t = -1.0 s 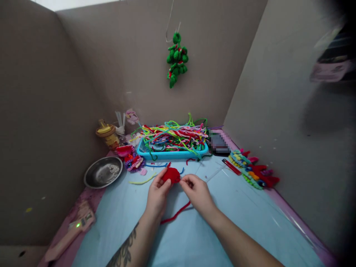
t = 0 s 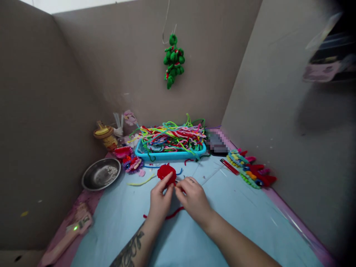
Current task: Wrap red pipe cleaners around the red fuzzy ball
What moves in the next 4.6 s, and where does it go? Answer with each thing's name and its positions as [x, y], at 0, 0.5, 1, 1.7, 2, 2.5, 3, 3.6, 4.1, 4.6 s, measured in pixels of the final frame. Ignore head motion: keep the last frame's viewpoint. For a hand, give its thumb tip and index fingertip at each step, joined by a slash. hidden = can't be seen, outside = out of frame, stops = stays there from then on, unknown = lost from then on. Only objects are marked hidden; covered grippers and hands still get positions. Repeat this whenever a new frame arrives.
left hand: [173, 184]/[172, 173] [176, 186]/[176, 175] [175, 187]/[175, 176] [173, 184]/[172, 173] [175, 186]/[175, 176] [172, 183]/[169, 172] [169, 180]/[165, 169] [167, 180]/[163, 168] [168, 181]/[164, 168] [165, 179]/[159, 169]

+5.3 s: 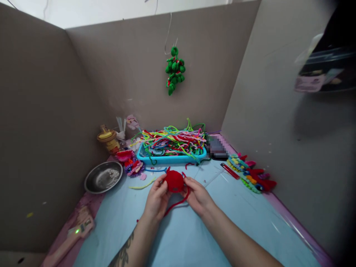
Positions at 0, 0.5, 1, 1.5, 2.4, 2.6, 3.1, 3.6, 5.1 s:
left hand: [167, 182]/[166, 175] [180, 192]/[163, 170] [166, 180]/[165, 173] [165, 181]/[170, 174] [169, 183]/[168, 172] [171, 186]/[167, 172] [168, 184]/[167, 173] [171, 185]/[166, 172] [171, 184]/[157, 171]
right hand: [184, 180]/[185, 179] [182, 179]/[181, 177] [184, 180]/[184, 177] [185, 180]/[184, 177] [185, 177]/[187, 176] [186, 178]/[187, 175] [185, 178]/[186, 175] [186, 178]/[187, 175] [178, 188]/[179, 192]

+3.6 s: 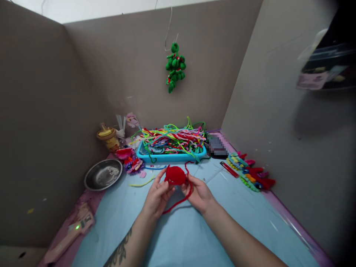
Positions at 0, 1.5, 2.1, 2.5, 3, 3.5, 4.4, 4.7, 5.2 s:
red fuzzy ball with pipe cleaner tail: [175, 176] [170, 175] [171, 176] [167, 176] [171, 180] [170, 177] stops
left hand: [170, 183]/[165, 169] [170, 182]/[157, 169] [173, 184]/[159, 168] [164, 180]/[155, 169] [160, 177]/[161, 168] [163, 180]/[161, 169] [166, 182]/[159, 172] stops
right hand: [185, 176]/[186, 173] [177, 186]/[178, 189] [178, 184]/[183, 189] [181, 183]/[182, 187] [181, 179]/[182, 181] [181, 179]/[182, 183] [177, 185]/[180, 190] stops

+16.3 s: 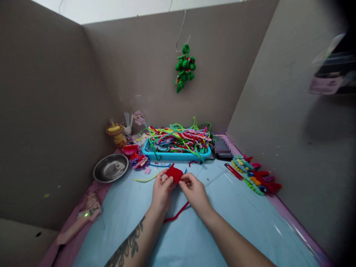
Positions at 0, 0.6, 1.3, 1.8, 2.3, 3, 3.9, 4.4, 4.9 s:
right hand: [181, 182]/[181, 182] [180, 183]/[183, 181] [182, 183]/[180, 182] [182, 182]/[177, 180] [182, 180]/[178, 181] [185, 182]/[181, 182] [182, 183]/[173, 179] [183, 184]/[175, 185] [180, 181]/[179, 183]

